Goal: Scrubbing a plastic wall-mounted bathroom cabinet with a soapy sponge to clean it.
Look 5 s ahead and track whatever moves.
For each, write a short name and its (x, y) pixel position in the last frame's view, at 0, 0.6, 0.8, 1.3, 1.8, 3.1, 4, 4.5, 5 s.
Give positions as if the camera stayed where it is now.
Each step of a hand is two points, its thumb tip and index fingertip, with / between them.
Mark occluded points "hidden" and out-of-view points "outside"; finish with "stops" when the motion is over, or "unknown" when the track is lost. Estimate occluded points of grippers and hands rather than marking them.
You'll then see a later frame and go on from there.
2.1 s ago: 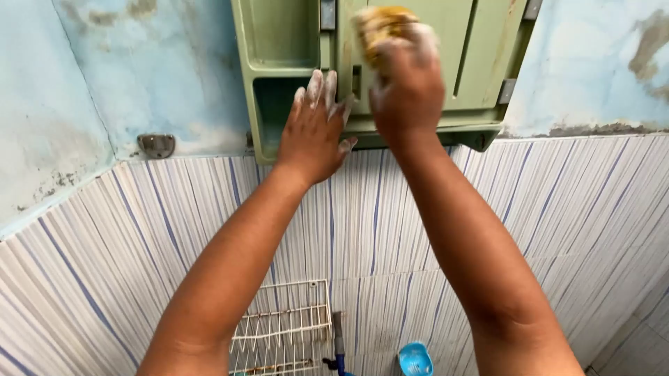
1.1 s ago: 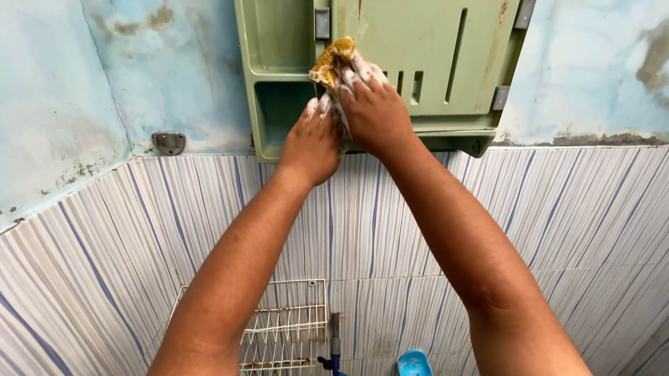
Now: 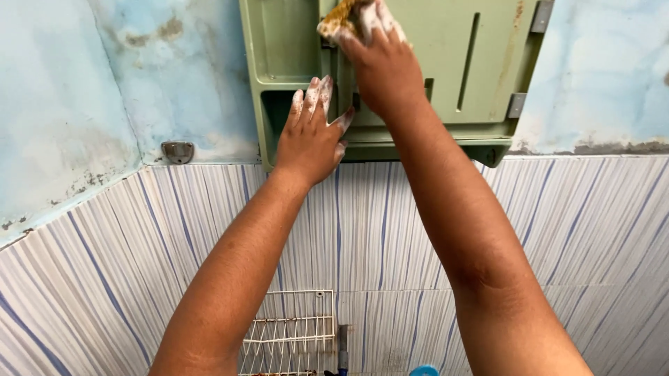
yellow soapy sponge: (343, 19) (346, 69) (343, 27) (350, 78) (355, 20) (356, 73) (399, 93) (386, 124) (385, 130)
left hand: (340, 143)/(353, 112) (335, 134)/(337, 122) (338, 139)/(343, 117) (338, 138)/(338, 119) (351, 133)/(342, 79) (348, 120)/(337, 98) (346, 123)/(342, 82) (344, 142)/(345, 105) (336, 149)/(342, 113)
right hand: (362, 62)/(343, 31) (361, 110)/(344, 86) (361, 70)/(345, 38) (362, 116)/(348, 98) (369, 64)/(350, 18) (374, 102)/(364, 84) (410, 112)/(405, 97) (383, 144)/(380, 138) (372, 168)/(367, 144)

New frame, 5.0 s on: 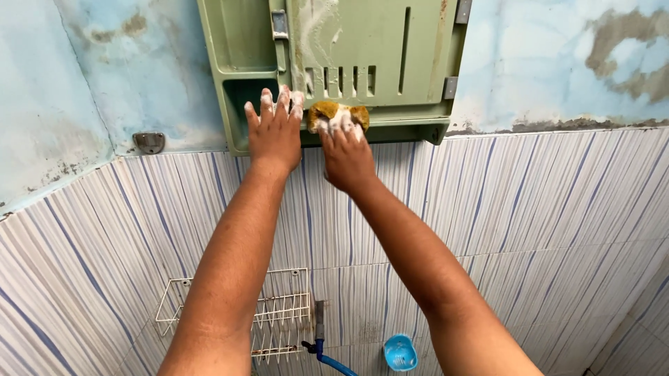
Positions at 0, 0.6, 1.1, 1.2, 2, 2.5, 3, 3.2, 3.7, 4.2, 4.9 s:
yellow soapy sponge: (337, 115) (326, 113) (390, 111) (369, 112) (382, 78) (359, 74) (328, 72) (342, 75) (325, 79) (306, 44) (306, 61)
left hand: (294, 133)/(298, 101) (288, 131)/(298, 103) (288, 133)/(299, 100) (287, 132)/(298, 100) (302, 126)/(300, 92) (318, 136)/(300, 93) (300, 110)/(303, 111) (310, 112)/(299, 88) (300, 117)/(267, 67) (294, 111)/(273, 77) (296, 125)/(273, 75)
right hand: (328, 149)/(322, 128) (317, 141)/(305, 123) (372, 138)/(373, 121) (353, 142)/(353, 126) (381, 94)/(387, 85) (345, 104)/(338, 83) (323, 94)/(319, 85) (342, 87)/(338, 91) (321, 96)/(318, 92) (299, 73)/(288, 60) (299, 81)/(295, 74)

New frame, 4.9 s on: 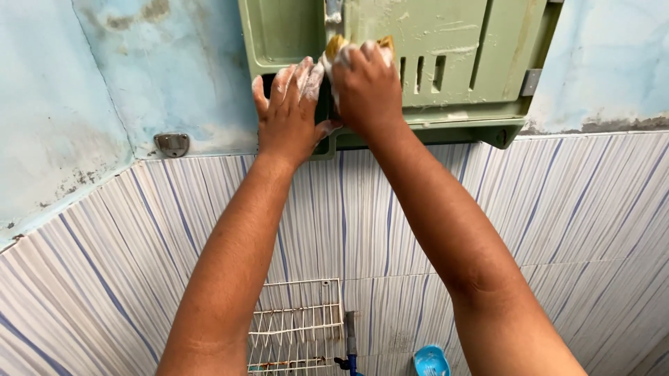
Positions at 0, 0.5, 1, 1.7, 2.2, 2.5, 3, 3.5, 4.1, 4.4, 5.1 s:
yellow soapy sponge: (355, 49) (361, 53) (358, 79) (359, 88) (372, 108) (374, 113) (375, 112) (381, 118) (365, 116) (415, 115) (403, 114)
left hand: (339, 125)/(317, 67) (337, 129)/(319, 72) (325, 119)/(321, 66) (318, 105)/(321, 69) (325, 100)/(321, 70) stops
right hand: (346, 73)/(340, 65) (336, 77)/(343, 77) (341, 116)/(334, 111) (336, 130)/(335, 117) (352, 135)/(345, 125) (341, 149)/(347, 129) (356, 151)/(354, 124) (361, 159)/(357, 124) (340, 162)/(340, 126) (383, 146)/(393, 127) (386, 149)/(383, 129)

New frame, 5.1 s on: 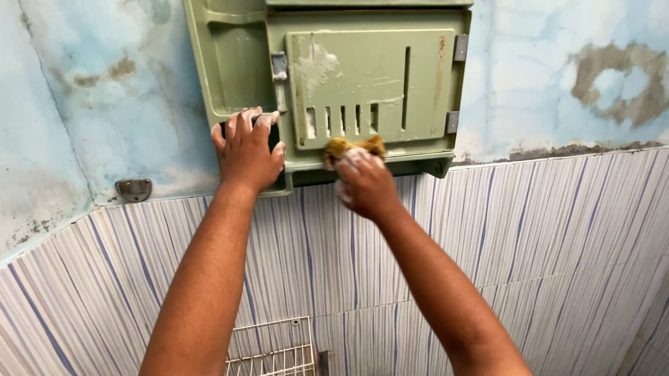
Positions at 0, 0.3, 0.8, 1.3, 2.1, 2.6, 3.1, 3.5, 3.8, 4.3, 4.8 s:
yellow soapy sponge: (353, 151) (375, 152) (351, 151) (331, 155) (374, 151) (315, 133) (300, 108) (310, 126) (311, 146) (378, 148) (341, 153)
left hand: (281, 146)/(274, 120) (282, 147)/(274, 118) (282, 147)/(274, 120) (284, 147)/(275, 119) (283, 147)/(275, 119) (283, 148)/(276, 128) (288, 160)/(275, 126) (285, 158)/(275, 127) (288, 159)/(276, 129) stops
right hand: (341, 183)/(337, 166) (342, 184)/(350, 166) (340, 186)/(335, 165) (309, 191)/(306, 165) (348, 173)/(344, 158) (293, 149)/(291, 151) (289, 112)/(292, 123) (289, 151)/(291, 148) (304, 170)/(299, 162) (373, 168)/(372, 155) (342, 184)/(331, 162)

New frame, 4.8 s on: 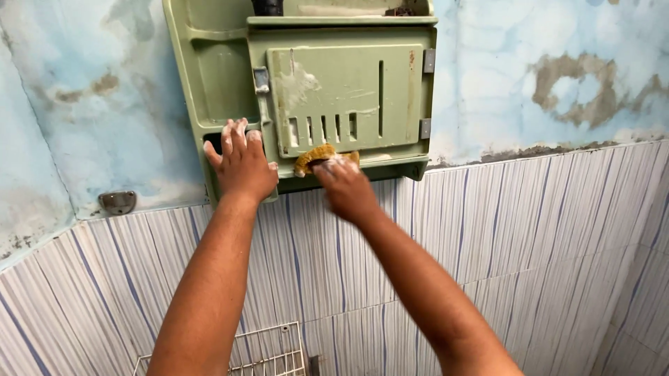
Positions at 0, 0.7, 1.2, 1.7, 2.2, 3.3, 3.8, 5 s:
yellow soapy sponge: (324, 160) (354, 150) (353, 112) (349, 80) (320, 92) (366, 74) (376, 113) (345, 155)
left hand: (275, 168)/(255, 139) (324, 164)/(323, 126) (327, 157)/(310, 119) (326, 160)/(309, 120) (327, 157)/(308, 120) (321, 160)/(313, 121) (337, 159)/(328, 110) (316, 164)/(326, 137)
right hand: (326, 190)/(315, 169) (356, 165)/(349, 161) (352, 137)/(345, 132) (322, 123)/(333, 85) (309, 143)/(309, 104) (335, 125)/(351, 82) (371, 134)/(367, 128) (335, 193)/(331, 168)

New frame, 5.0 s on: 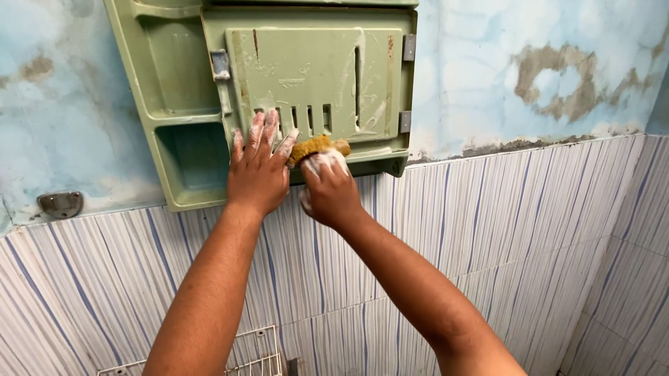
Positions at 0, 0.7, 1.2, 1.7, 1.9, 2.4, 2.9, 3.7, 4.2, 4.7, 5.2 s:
yellow soapy sponge: (318, 150) (382, 141) (342, 145) (390, 140) (382, 124) (376, 132) (367, 102) (368, 112) (366, 122) (369, 47) (373, 126)
left hand: (284, 161)/(295, 130) (290, 192)/(292, 145) (288, 193)/(290, 145) (319, 180)/(299, 141) (310, 152)/(301, 120) (329, 151)/(303, 115) (333, 154)/(306, 117) (329, 152)/(313, 118) (317, 159)/(309, 118) (315, 158)/(308, 118) (324, 157)/(303, 117)
right hand: (307, 191)/(302, 165) (380, 164)/(375, 154) (354, 165)/(341, 158) (388, 159)/(392, 152) (388, 136)/(386, 122) (376, 148)/(372, 138) (343, 144)/(355, 111) (371, 143)/(361, 124) (367, 145)/(357, 135) (377, 67)/(374, 36) (373, 141)/(369, 131)

